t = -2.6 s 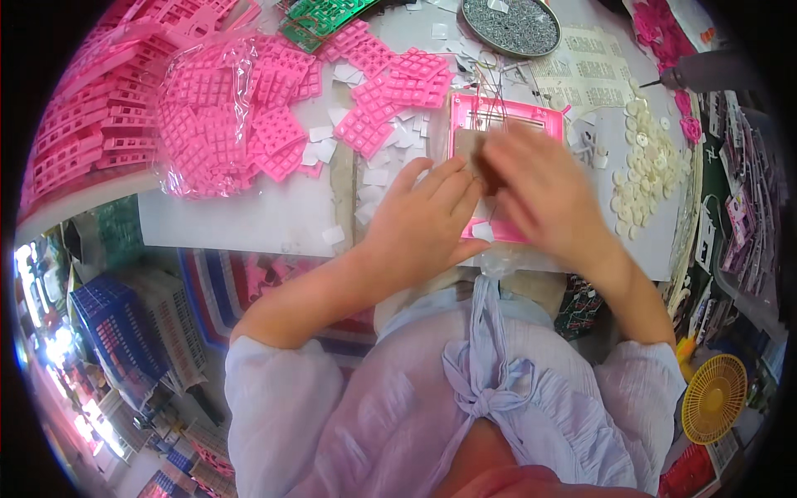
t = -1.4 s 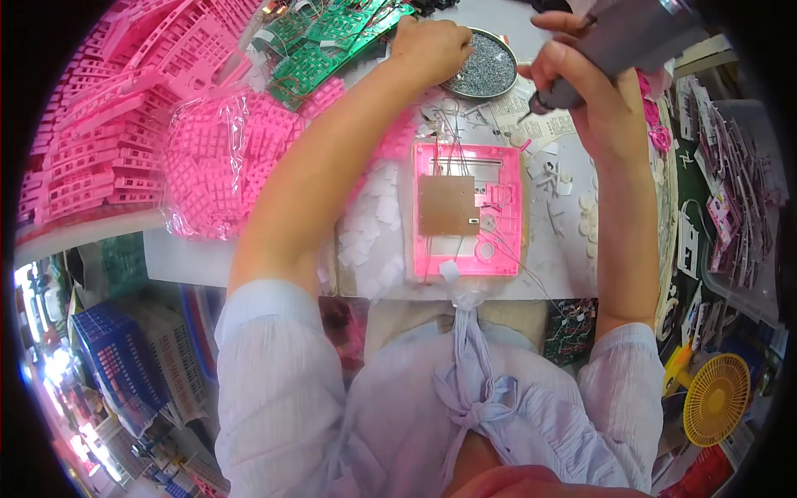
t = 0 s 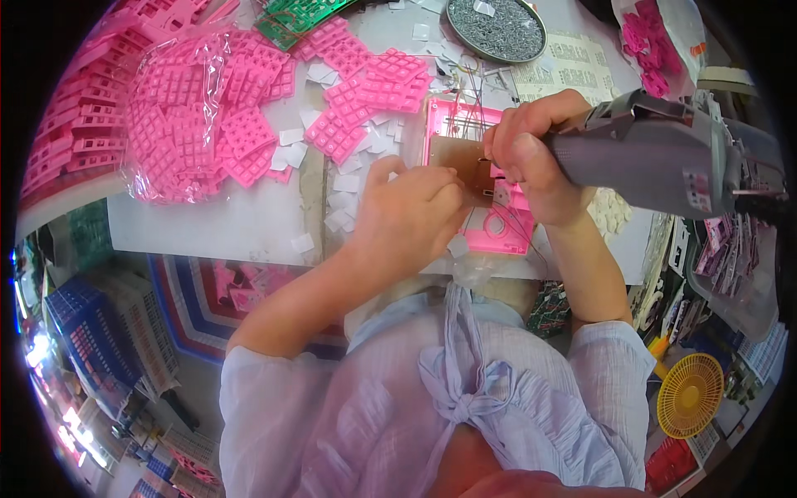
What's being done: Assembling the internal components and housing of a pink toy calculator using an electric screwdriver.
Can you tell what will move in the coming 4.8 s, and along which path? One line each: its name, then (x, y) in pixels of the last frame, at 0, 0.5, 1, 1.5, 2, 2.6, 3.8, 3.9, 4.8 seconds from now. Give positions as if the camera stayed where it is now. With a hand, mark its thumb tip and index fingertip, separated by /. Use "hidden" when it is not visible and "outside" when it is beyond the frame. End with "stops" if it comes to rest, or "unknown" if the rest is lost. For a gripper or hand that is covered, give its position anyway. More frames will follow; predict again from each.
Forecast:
gray electric screwdriver: (629, 157) (674, 222) (666, 185) (621, 204) (650, 205) (628, 152) (687, 78) stops
left hand: (456, 210)/(452, 205) (472, 200)/(474, 193) (479, 18)/(480, 16) (485, 8)/(479, 6) (439, 187)/(443, 180) (447, 221)/(440, 201) (459, 209)/(460, 203) (458, 209)/(459, 203) (434, 195)/(438, 189)
right hand: (505, 144)/(514, 128) (613, 240)/(602, 164) (589, 179)/(581, 128) (494, 208)/(500, 171) (552, 227)/(533, 166) (503, 149)/(512, 113) (486, 196)/(477, 179) (485, 197)/(477, 181) (481, 195)/(485, 192)

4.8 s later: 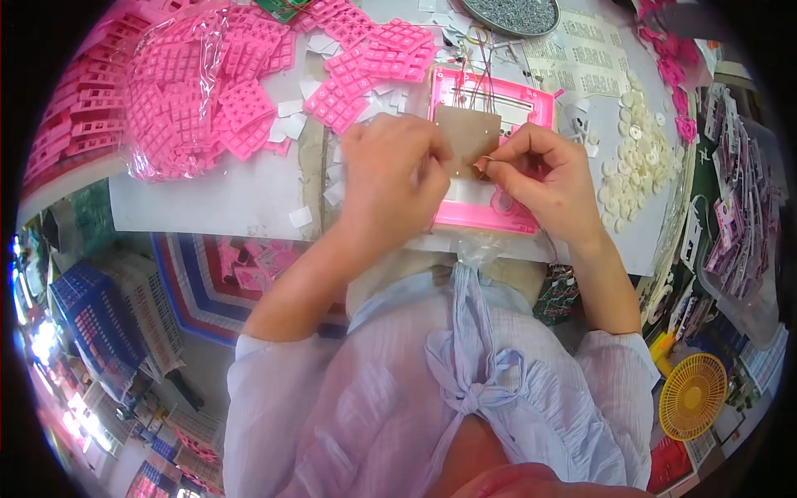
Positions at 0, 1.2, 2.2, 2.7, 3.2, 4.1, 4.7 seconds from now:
small copper-colored wired board: (481, 166) (477, 177) (477, 180) (461, 192) (454, 189) stops
left hand: (438, 168)/(442, 162) (462, 185)/(464, 178) (458, 190)/(460, 184) (460, 173)/(463, 165) (454, 181)/(457, 173) (413, 229)/(408, 222) (438, 132)/(440, 136)
right hand: (488, 169)/(493, 166) (487, 184)/(486, 170) (486, 192)/(483, 173) (469, 206)/(474, 195) (463, 207)/(466, 194) (470, 214)/(464, 185) (468, 234)/(449, 194)

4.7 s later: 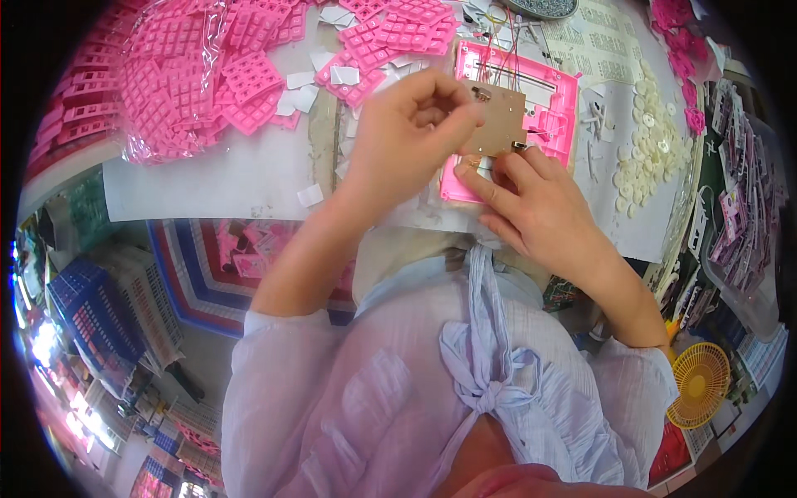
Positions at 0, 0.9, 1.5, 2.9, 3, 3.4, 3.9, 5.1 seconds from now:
left hand: (465, 105)/(466, 110) (507, 172)/(519, 159) (535, 166)/(546, 155) (490, 224)/(527, 209) (496, 216)/(528, 204) (483, 45)/(474, 29) (503, 58)/(494, 43) (505, 78)/(516, 58)
right hand: (488, 214)/(470, 172) (544, 170)/(535, 165) (544, 232)/(543, 216) (523, 102)/(534, 102) (506, 74)/(523, 79) (524, 83)/(531, 86) (521, 78)/(528, 75) (555, 97)/(550, 71)

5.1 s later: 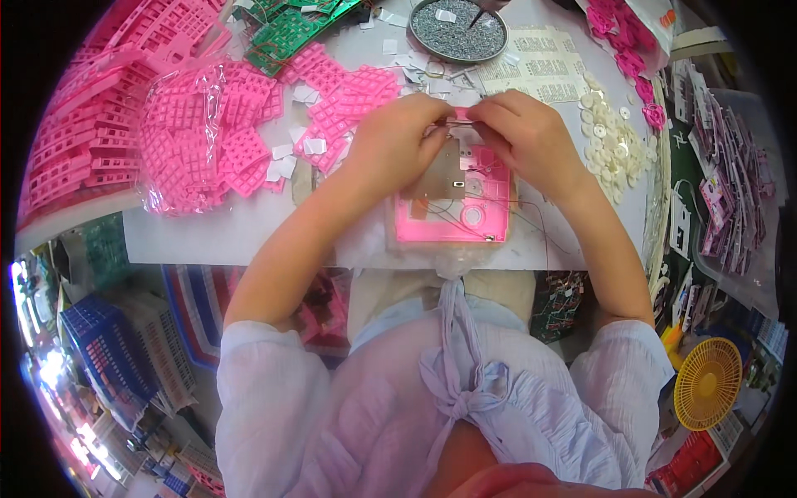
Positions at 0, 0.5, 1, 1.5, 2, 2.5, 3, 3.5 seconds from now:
left hand: (442, 128)/(449, 108) (442, 126)/(442, 116) (451, 143)/(452, 134) (454, 162)/(457, 153) (452, 136)/(447, 123) (453, 133)/(449, 128) stops
right hand: (485, 135)/(473, 113) (472, 169)/(475, 166) (474, 177)/(482, 173) (479, 175)/(485, 168) (483, 156)/(487, 152) (478, 149)/(483, 142) (490, 176)/(478, 162) (493, 172)/(477, 162)

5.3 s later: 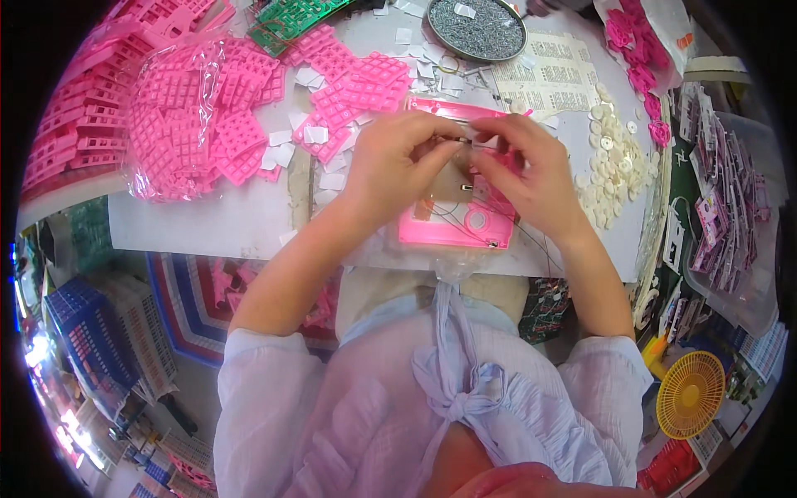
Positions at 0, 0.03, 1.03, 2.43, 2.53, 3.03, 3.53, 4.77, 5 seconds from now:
black plastic mechanism: hidden hidden hidden (481, 159) (471, 163) (475, 159) (470, 160) (456, 171) (454, 171)
left hand: (450, 144)/(452, 130) (451, 144)/(453, 130) (435, 159)/(441, 147) (432, 141)/(432, 129) (435, 140)/(434, 128) (437, 145)/(434, 137) (448, 142)/(448, 135) (446, 150)/(446, 141) (453, 152)/(449, 143)
right hand: (482, 159)/(481, 147) (476, 157)/(475, 145) (621, 70)/(631, 51) (502, 170)/(499, 135) (489, 173)/(501, 147) (484, 186)/(488, 135) (486, 181)/(481, 135) (478, 193)/(472, 164) (480, 190)/(474, 163)

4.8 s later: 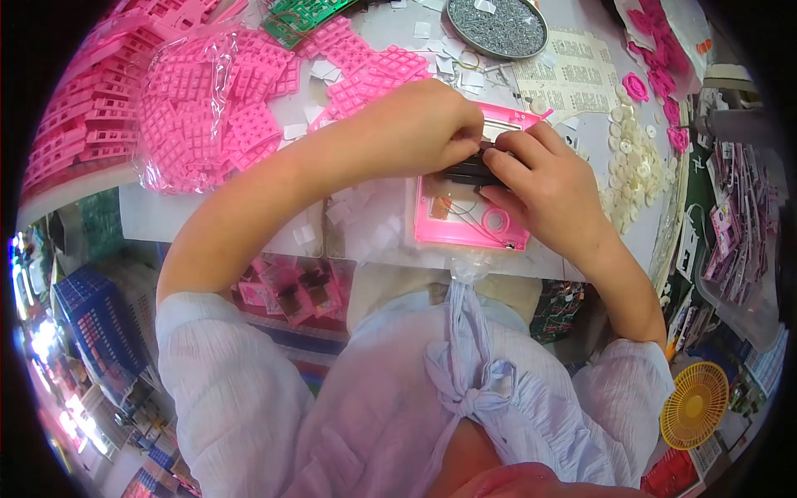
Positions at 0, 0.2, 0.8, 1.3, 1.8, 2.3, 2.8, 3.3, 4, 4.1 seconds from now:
gray electric screwdriver: (737, 127) (737, 127) (737, 127) (737, 127) (706, 79) (715, 222) (664, 180) (643, 210) (630, 169) (677, 90)
black plastic mechanism: (473, 169) (472, 170) (472, 168) (481, 166) (481, 166) (481, 166) (485, 165) (488, 169) (492, 176) (498, 171)
left hand: (464, 147)/(465, 139) (471, 150)/(467, 141) (472, 149)/(465, 143) (490, 35)/(483, 35) (518, 46)/(511, 41) (494, 171)/(505, 163) (466, 189)/(470, 150) (471, 193)/(474, 149) (471, 199)/(469, 161) (475, 196)/(470, 156)

